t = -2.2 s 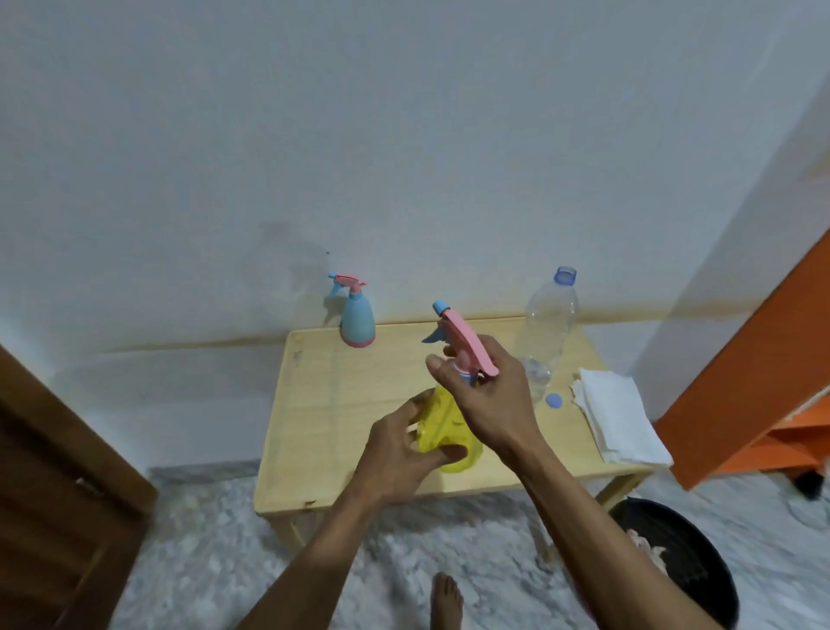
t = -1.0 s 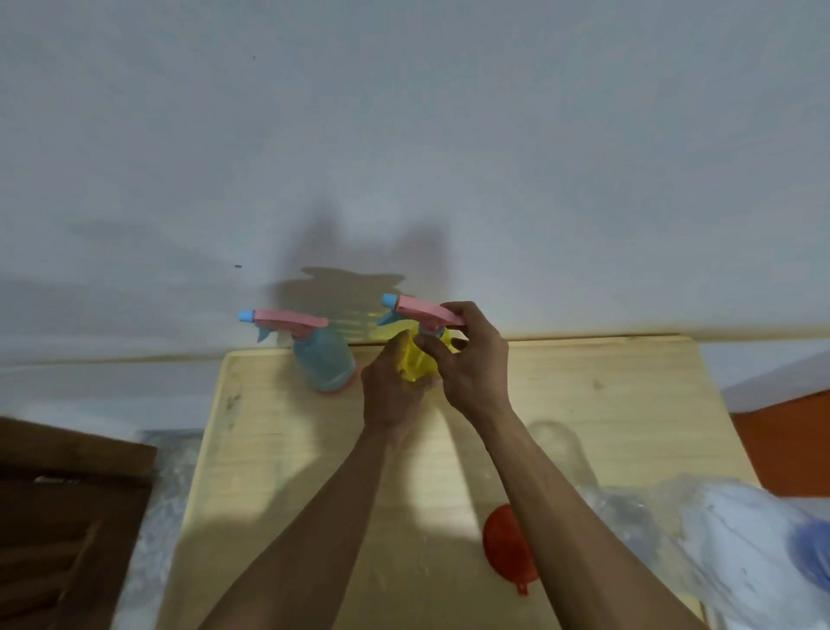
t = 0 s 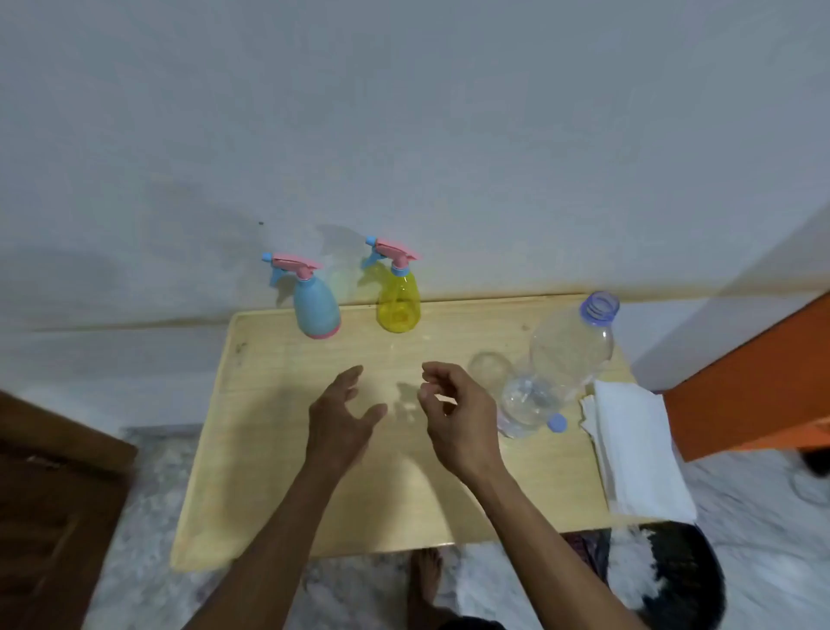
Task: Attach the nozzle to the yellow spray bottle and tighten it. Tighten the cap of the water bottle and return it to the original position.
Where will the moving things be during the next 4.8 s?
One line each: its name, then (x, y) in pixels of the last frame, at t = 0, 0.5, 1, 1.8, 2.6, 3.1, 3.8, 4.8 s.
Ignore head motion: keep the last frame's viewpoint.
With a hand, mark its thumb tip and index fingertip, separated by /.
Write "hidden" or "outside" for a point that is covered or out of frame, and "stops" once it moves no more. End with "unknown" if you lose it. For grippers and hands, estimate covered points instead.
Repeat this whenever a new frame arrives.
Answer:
clear plastic water bottle: (558, 364) (558, 364) (565, 372) (566, 378) (564, 384) (565, 386) (561, 385) (558, 368)
blue bottle cap: (556, 422) (556, 422) (565, 425) (625, 285) (604, 306) (603, 305) (600, 304) (594, 306)
left hand: (385, 407)/(360, 367) (561, 424)/(505, 361) (605, 352)/(562, 308) (609, 355)/(571, 312) (612, 357)/(564, 314) (612, 357)/(570, 313) (606, 357)/(565, 312) (486, 430)/(477, 418)
right hand: (427, 391)/(422, 371) (600, 453)/(593, 444) (575, 427)/(570, 434) (637, 291)/(610, 264) (604, 317)/(592, 299) (599, 318)/(587, 295) (594, 311)/(586, 296) (560, 364)/(613, 293)

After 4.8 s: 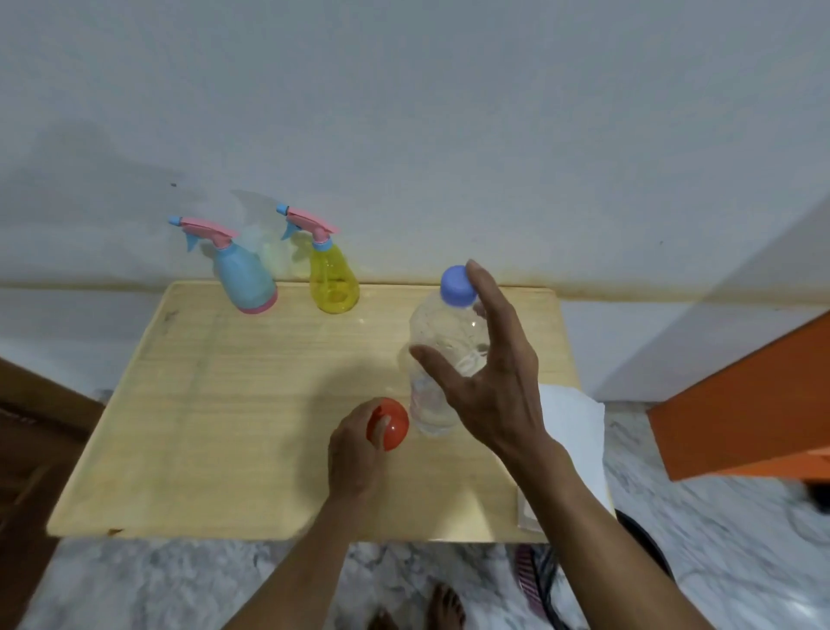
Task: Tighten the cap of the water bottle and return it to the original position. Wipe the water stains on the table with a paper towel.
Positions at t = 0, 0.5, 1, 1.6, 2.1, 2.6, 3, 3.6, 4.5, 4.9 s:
clear plastic water bottle: (445, 356) (472, 351) (506, 238) (489, 223) (483, 228) stops
blue bottle cap: (458, 284) (512, 268) (540, 153) (511, 145) stops
red funnel: (389, 423) (373, 403) (411, 299) (418, 296) (415, 297) stops
white paper towel sheet: (575, 435) (575, 435) (575, 435) (575, 435) (575, 435) (575, 435) (575, 435) (561, 458) (567, 460) (559, 432)
left hand: (385, 419)/(382, 406) (365, 394)/(361, 379) (404, 292)/(404, 280) (418, 283)/(415, 280) (417, 294)/(406, 271) (464, 397)/(460, 373) (526, 444)/(530, 428) (555, 445)/(552, 434) (589, 415)/(578, 417) (560, 382)/(559, 386)
right hand: (420, 348)/(477, 270) (456, 321)/(519, 252) (497, 201)/(548, 144) (475, 189)/(523, 135) (471, 192)/(536, 135) (599, 421)/(604, 410) (580, 484)/(587, 479) (591, 470)/(591, 472) (605, 449)/(603, 449) (603, 418)/(598, 417)

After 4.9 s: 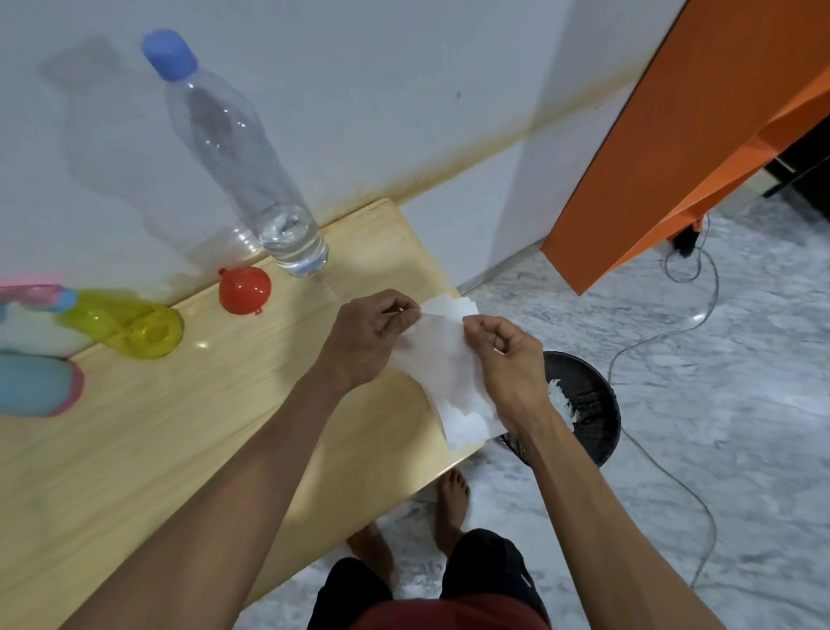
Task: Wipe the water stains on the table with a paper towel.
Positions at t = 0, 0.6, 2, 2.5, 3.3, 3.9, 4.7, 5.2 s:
white paper towel sheet: (438, 357) (307, 357) (304, 362) (268, 370) (134, 428) (95, 526) (212, 482) (285, 433)
left hand: (414, 313)/(415, 316) (262, 308)/(268, 305) (278, 364)/(292, 331) (239, 375)/(248, 347) (98, 449)/(105, 426) (82, 563)/(51, 549) (216, 516)/(185, 508) (294, 471)/(264, 456)
right hand: (469, 323)/(465, 323) (342, 334)/(337, 326) (293, 381)/(324, 346) (261, 390)/(283, 356) (137, 446)/(128, 408) (108, 517)/(67, 512) (218, 475)/(185, 472) (298, 429)/(269, 421)

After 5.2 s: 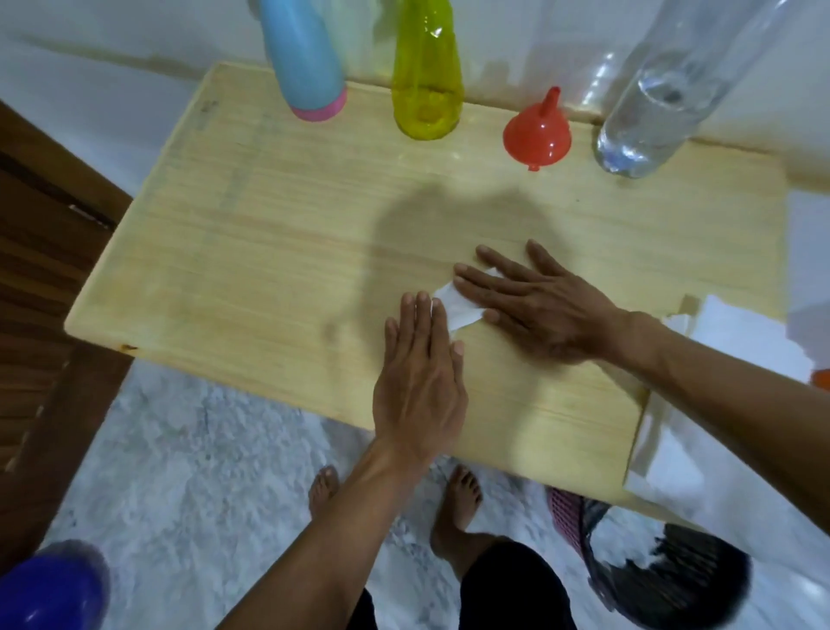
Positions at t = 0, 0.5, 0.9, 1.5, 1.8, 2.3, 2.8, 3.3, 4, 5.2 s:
white paper towel sheet: (459, 303) (513, 340) (409, 330) (213, 272) (196, 301) (346, 369) (498, 422) (540, 561) hidden outside
left hand: (450, 344)/(431, 304) (482, 358)/(491, 320) (377, 329)/(413, 302) (181, 283)/(213, 250) (172, 326)/(185, 288) (331, 403)/(328, 357) (486, 468)/(473, 409) (529, 613)/(517, 524) unknown
right hand: (489, 309)/(460, 277) (530, 370)/(545, 326) (395, 358)/(437, 329) (209, 304)/(233, 261) (216, 334)/(223, 293) (379, 392)/(365, 345) (543, 454)/(520, 402) (577, 591)/(549, 540) unknown

